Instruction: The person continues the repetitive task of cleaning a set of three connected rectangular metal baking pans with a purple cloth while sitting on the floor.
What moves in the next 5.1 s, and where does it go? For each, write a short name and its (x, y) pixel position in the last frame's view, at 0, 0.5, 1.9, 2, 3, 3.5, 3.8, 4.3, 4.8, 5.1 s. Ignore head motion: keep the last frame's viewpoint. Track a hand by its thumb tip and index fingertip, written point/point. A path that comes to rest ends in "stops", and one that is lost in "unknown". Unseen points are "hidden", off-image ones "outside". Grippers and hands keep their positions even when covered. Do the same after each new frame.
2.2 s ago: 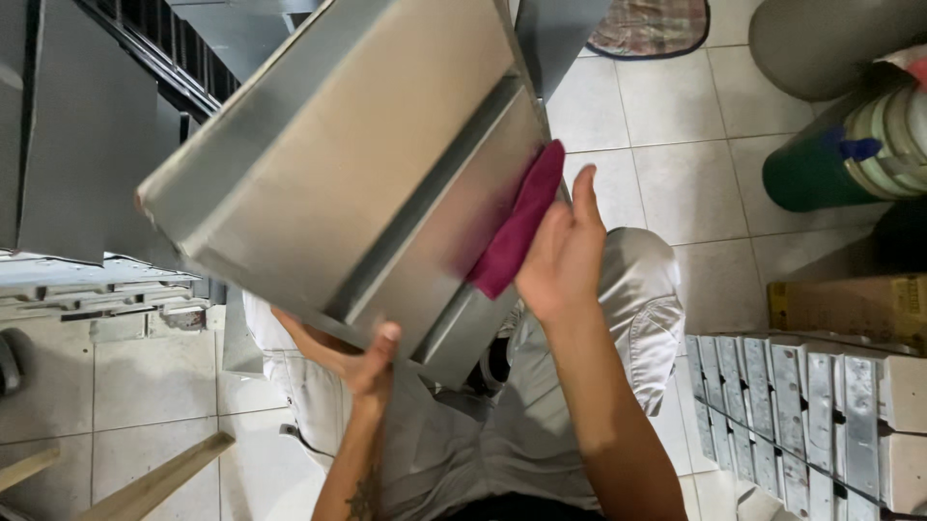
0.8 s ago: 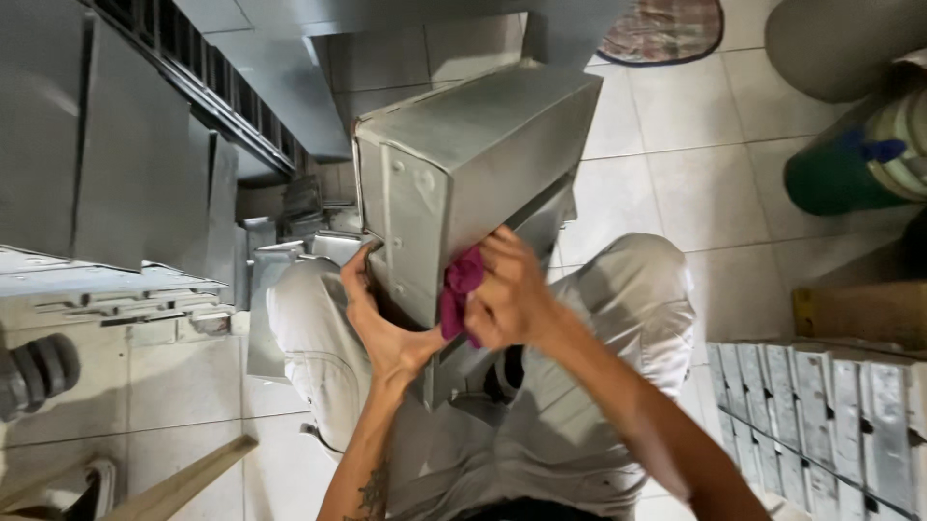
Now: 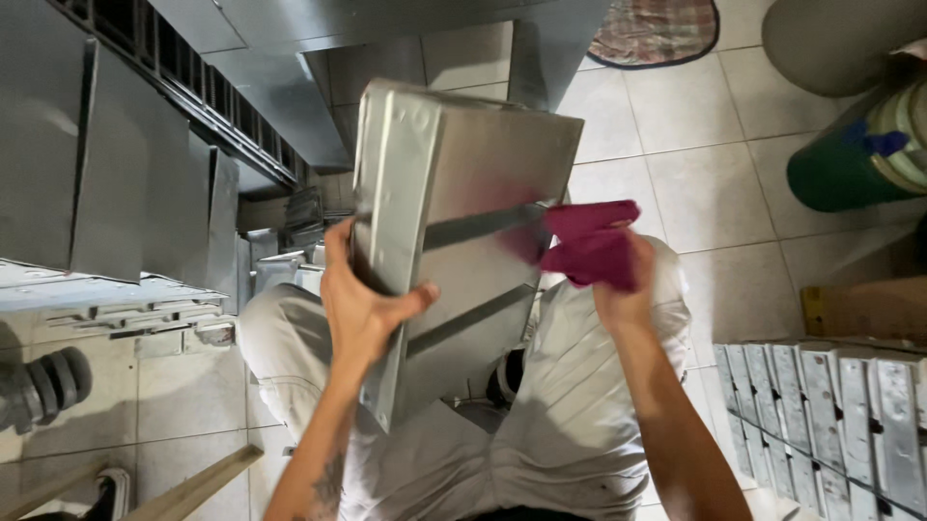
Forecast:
set of three connected metal baking pans: (461, 246) (476, 228) (475, 251) (475, 249) (459, 237) (415, 220) (391, 222) (390, 213) (375, 219) (371, 220)
purple cloth: (589, 243) (589, 134) (548, 144) (541, 129) (571, 289) (473, 283) (589, 245) (381, 282) (407, 328) (406, 344)
left hand: (436, 300)/(362, 228) (494, 270)/(428, 182) (449, 329)/(398, 238) (444, 331)/(394, 238) (317, 255)/(363, 260) (361, 281)/(332, 257) (355, 288)/(313, 254) (357, 279)/(312, 246) (345, 285)/(294, 245) (344, 287)/(287, 248)
right hand: (622, 245)/(609, 238) (530, 199)/(551, 177) (566, 177)/(529, 190) (575, 176)/(544, 192) (447, 318)/(460, 311) (493, 317)/(484, 313) (676, 226)/(684, 206) (422, 328)/(407, 311) (415, 351)/(414, 347) (426, 376)/(401, 358)

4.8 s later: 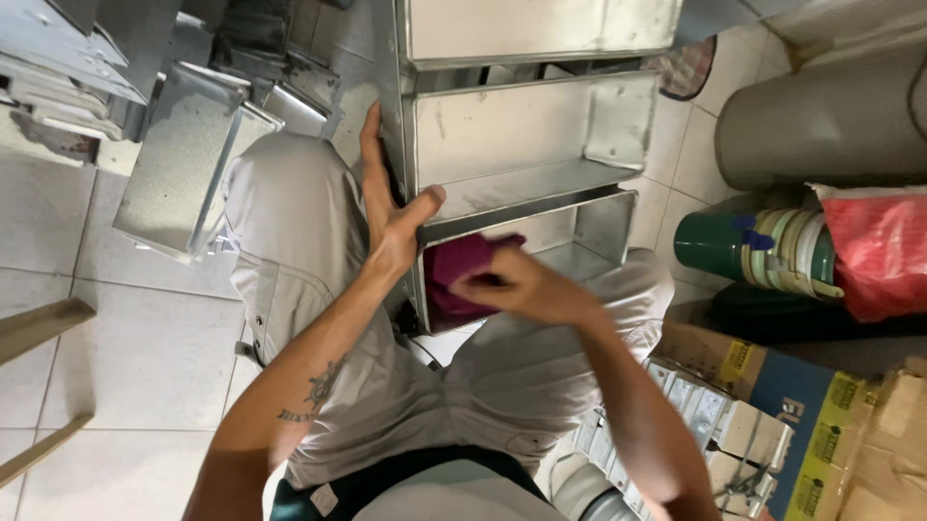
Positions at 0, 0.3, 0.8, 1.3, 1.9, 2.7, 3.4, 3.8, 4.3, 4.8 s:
set of three connected metal baking pans: (521, 145) (527, 148) (513, 133) (512, 137) (516, 151) (503, 140) (519, 152) (516, 144) (517, 139) (511, 129)
purple cloth: (461, 272) (462, 293) (466, 278) (447, 281) (435, 280) (550, 265) (491, 269) (538, 271) (516, 238) (501, 235)
left hand: (442, 203)/(377, 108) (446, 208)/(376, 111) (423, 205)/(357, 108) (420, 201)/(361, 104) (424, 210)/(368, 107) (422, 198)/(348, 106) (441, 205)/(378, 108) (440, 203)/(378, 108) (443, 209)/(370, 113) (437, 201)/(356, 111)
right hand: (466, 303)/(459, 295) (477, 337)/(450, 305) (476, 337)/(473, 289) (430, 350)/(429, 294) (415, 310)/(422, 312) (565, 292)/(545, 276) (468, 318)/(487, 313) (615, 259)/(564, 241) (579, 206)/(540, 213) (552, 212)/(511, 193)

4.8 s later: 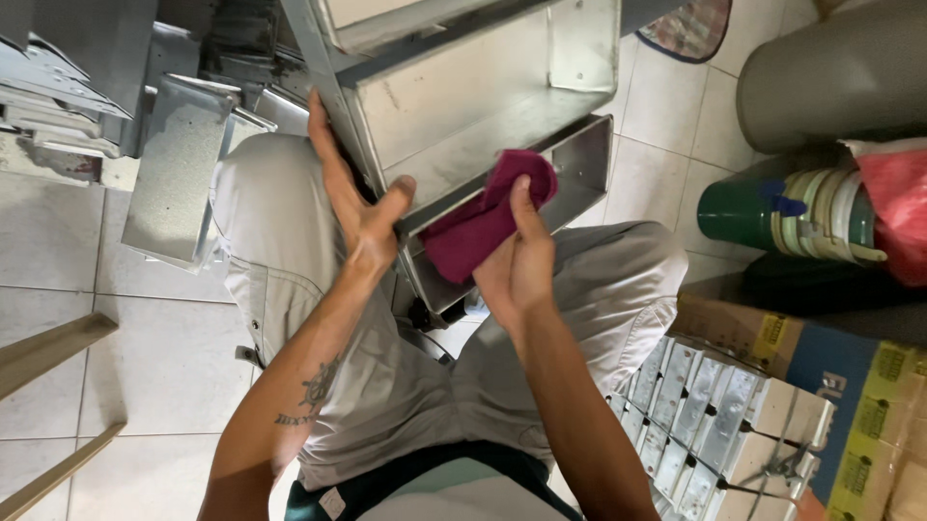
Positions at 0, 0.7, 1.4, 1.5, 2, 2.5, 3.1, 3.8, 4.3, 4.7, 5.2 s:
set of three connected metal baking pans: (481, 101) (481, 108) (482, 122) (487, 122) (489, 123) (478, 112) (492, 116) (494, 116) (493, 109) (498, 103) (485, 100)
purple cloth: (485, 217) (426, 233) (527, 205) (524, 208) (504, 229) (492, 259) (487, 222) (458, 255) (502, 241) (427, 265) (547, 187)
left hand: (409, 186)/(314, 99) (405, 185)/(319, 97) (409, 187)/(324, 87) (410, 189)/(326, 86) (414, 189)/(330, 81) (399, 184)/(322, 87) (413, 184)/(333, 82) (412, 188)/(338, 88) (410, 182)/(340, 90) (418, 179)/(342, 82) (418, 178)/(334, 84)
right hand: (536, 187)/(493, 171) (435, 280)/(435, 296) (549, 227)/(536, 222) (546, 244)/(527, 230) (523, 270)/(510, 251) (530, 300)/(516, 283) (485, 272)/(468, 242) (470, 279)/(462, 264) (518, 226)/(507, 234) (452, 301)/(420, 289) (569, 227)/(557, 185)

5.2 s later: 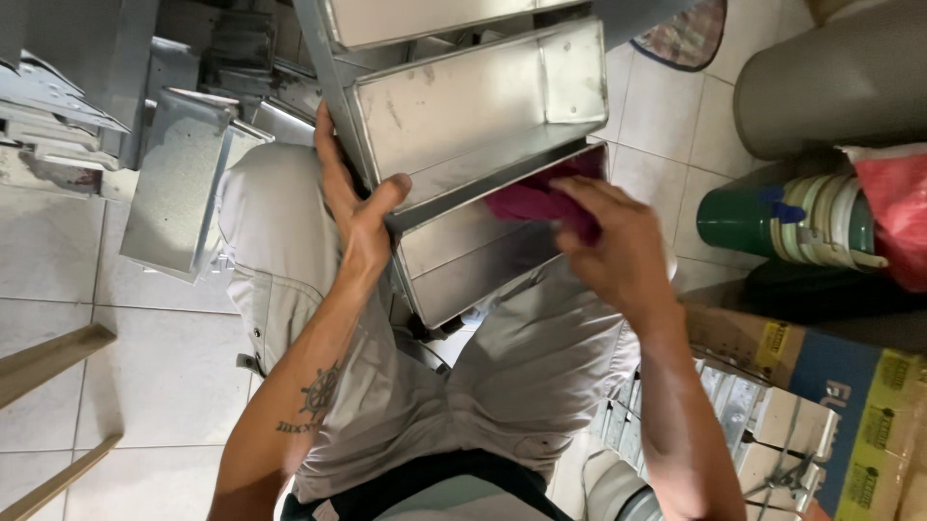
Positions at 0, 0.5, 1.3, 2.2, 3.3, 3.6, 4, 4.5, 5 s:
set of three connected metal baking pans: (475, 116) (488, 129) (493, 142) (482, 134) (480, 133) (499, 149) (496, 143) (490, 134) (470, 126)
purple cloth: (539, 200) (440, 238) (448, 270) (550, 218) (527, 237) (428, 288) (474, 272) (512, 226) (418, 275)
left hand: (410, 192)/(328, 101) (425, 194)/(341, 103) (418, 205)/(337, 105) (408, 199)/(327, 100) (401, 205)/(329, 105) (430, 211)/(356, 101) (428, 214)/(343, 101) (426, 222)/(335, 108) (408, 212)/(312, 107)
right hand: (561, 240)/(549, 198) (456, 266)/(433, 245) (468, 313)/(450, 300) (565, 264)/(555, 239) (504, 284)/(492, 262) (428, 286)/(428, 294) (530, 240)/(492, 220) (551, 220)/(554, 202) (415, 288)/(403, 277)

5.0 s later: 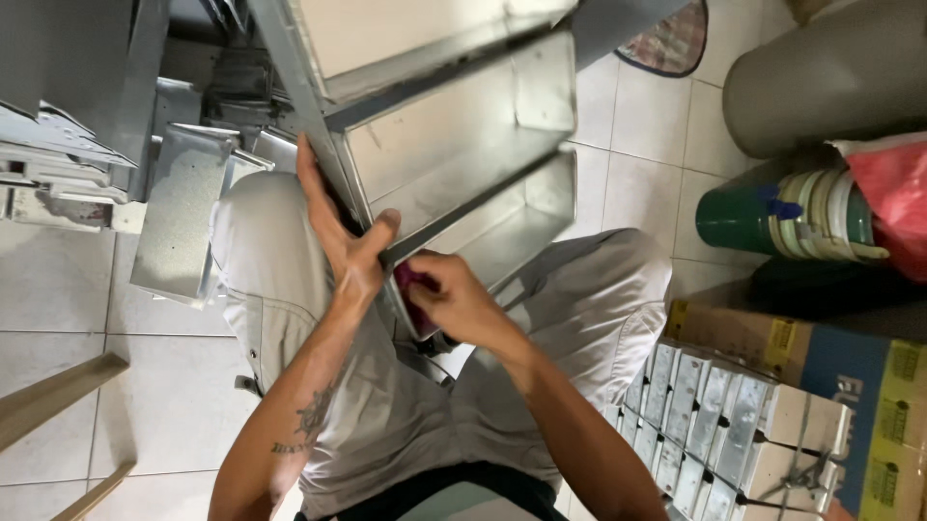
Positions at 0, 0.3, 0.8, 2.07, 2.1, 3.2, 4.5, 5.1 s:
set of three connected metal baking pans: (452, 142) (466, 158) (468, 153) (488, 166) (488, 168) (493, 173) (532, 231) (533, 239)
purple cloth: (414, 287) (436, 279) (532, 205) (537, 158) (537, 159) (449, 234) (569, 239) (559, 208)
left hand: (397, 225)/(303, 133) (412, 227)/(324, 128) (414, 225)/(324, 129) (426, 251)/(345, 129) (426, 251)/(348, 130) (457, 251)/(359, 120) (475, 269)/(416, 153) (481, 307)/(420, 182)
right hand: (412, 300)/(400, 289) (470, 322)/(431, 305) (527, 224)/(526, 227) (539, 201)/(512, 178) (535, 206)/(506, 180) (433, 219)/(415, 200) (601, 224)/(586, 203) (577, 218)/(589, 197)

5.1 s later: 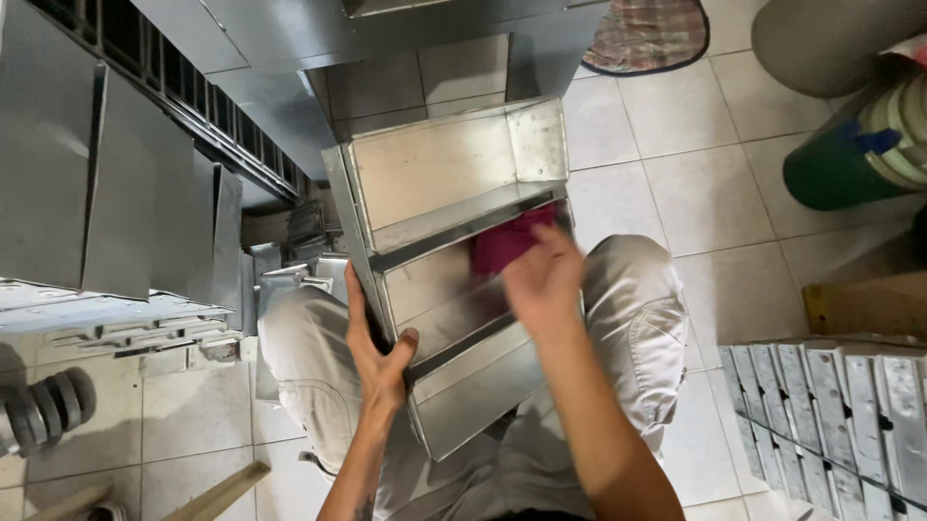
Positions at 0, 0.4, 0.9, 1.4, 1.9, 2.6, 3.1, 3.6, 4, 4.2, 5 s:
set of three connected metal baking pans: (456, 278) (458, 275) (483, 272) (499, 279) (501, 279) (487, 296) (500, 302) (508, 305) (517, 304) (516, 307) (510, 307)
purple cloth: (510, 242) (528, 249) (443, 225) (447, 228) (443, 190) (485, 152) (565, 211) (562, 232) (602, 194) (590, 224) (533, 184)
left hand: (419, 345)/(351, 265) (416, 348)/(350, 266) (429, 358)/(365, 262) (440, 368)/(374, 264) (447, 354)/(377, 248) (436, 346)/(377, 235) (441, 365)/(387, 248) (444, 368)/(399, 255) (463, 377)/(416, 254) (460, 371)/(416, 253) (448, 369)/(402, 254)
right hand: (529, 245)/(533, 223) (552, 251)/(569, 234) (445, 260)/(412, 236) (461, 248)/(465, 261) (441, 183)/(420, 188) (507, 174)/(501, 170) (587, 239)/(562, 233) (576, 244)/(548, 224) (610, 220)/(592, 218) (594, 237)/(573, 237) (548, 201)/(546, 183)

